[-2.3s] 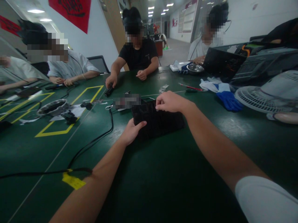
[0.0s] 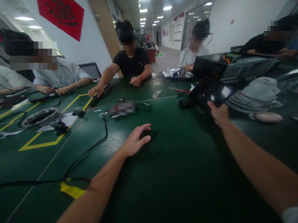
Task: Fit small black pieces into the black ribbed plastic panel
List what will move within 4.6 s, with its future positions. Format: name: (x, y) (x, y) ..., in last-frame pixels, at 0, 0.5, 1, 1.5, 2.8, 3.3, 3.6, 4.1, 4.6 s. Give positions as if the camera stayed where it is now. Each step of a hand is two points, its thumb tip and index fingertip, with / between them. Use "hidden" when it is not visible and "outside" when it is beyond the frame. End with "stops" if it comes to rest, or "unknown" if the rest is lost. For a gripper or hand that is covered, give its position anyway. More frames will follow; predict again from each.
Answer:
black ribbed plastic panel: (210, 95) (210, 97) (207, 97) (204, 97) (145, 125) (150, 132) (147, 133) (142, 134) (150, 137)
left hand: (149, 136)/(150, 125) (150, 136)/(151, 125) (151, 137)/(152, 126) (150, 136)/(151, 125) (130, 128)/(138, 126) (129, 132)/(137, 125) unknown
right hand: (208, 103)/(210, 101) (219, 101)/(220, 101) unknown

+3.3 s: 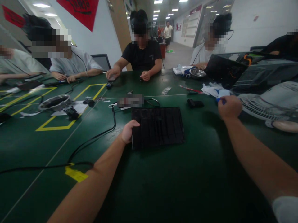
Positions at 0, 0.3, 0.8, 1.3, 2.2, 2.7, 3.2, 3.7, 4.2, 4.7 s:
black ribbed plastic panel: (157, 128) (155, 128) (150, 127) (159, 132) (146, 127) (148, 129) (154, 136) (160, 145) stops
small black plastic block: (195, 103) (195, 103) (195, 103) (195, 103) (195, 103) (195, 103) (195, 103) (195, 103) (191, 104) (164, 106)
right hand: (219, 101)/(219, 99) (183, 111)/(180, 109) (178, 117)/(179, 116) (181, 116)/(180, 118) (178, 117)/(179, 118) (177, 117)/(177, 118) (178, 115)/(178, 115) (180, 114)/(176, 112) (186, 105)/(193, 99) (168, 100)/(163, 103)

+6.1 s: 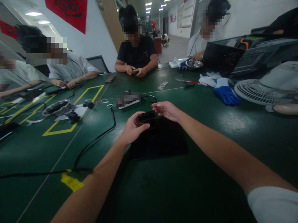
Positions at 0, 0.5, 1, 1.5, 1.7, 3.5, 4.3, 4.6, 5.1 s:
black ribbed plastic panel: (158, 140) (158, 140) (158, 140) (158, 140) (158, 140) (147, 118) (153, 120) (154, 119) (154, 117)
small black plastic block: (147, 118) (150, 119) (148, 125) hidden hidden hidden hidden hidden hidden
left hand: (150, 125)/(146, 115) (153, 127)/(151, 117) (152, 132)/(153, 123) (164, 125)/(163, 124) (158, 123)/(160, 125) (128, 109)/(140, 110) unknown
right hand: (155, 106)/(152, 106) (155, 105)/(152, 106) (156, 106)/(152, 106) (166, 101)/(164, 100) (175, 105)/(173, 103) (159, 121)/(155, 108) (159, 118)/(153, 106) (160, 118)/(153, 106) (162, 106)/(155, 101)

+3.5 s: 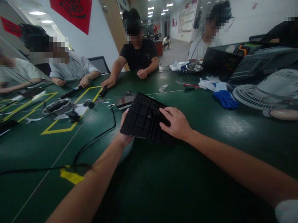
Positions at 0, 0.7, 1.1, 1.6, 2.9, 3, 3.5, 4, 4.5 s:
black ribbed plastic panel: (148, 120) (154, 122) (155, 121) stops
right hand: (160, 123)/(157, 110) (160, 120)/(154, 109) (160, 120)/(155, 109) (163, 108)/(157, 103) (157, 112)/(152, 113) (157, 112)/(152, 113) (157, 111)/(152, 113) (157, 111)/(153, 113) (160, 109)/(154, 111)

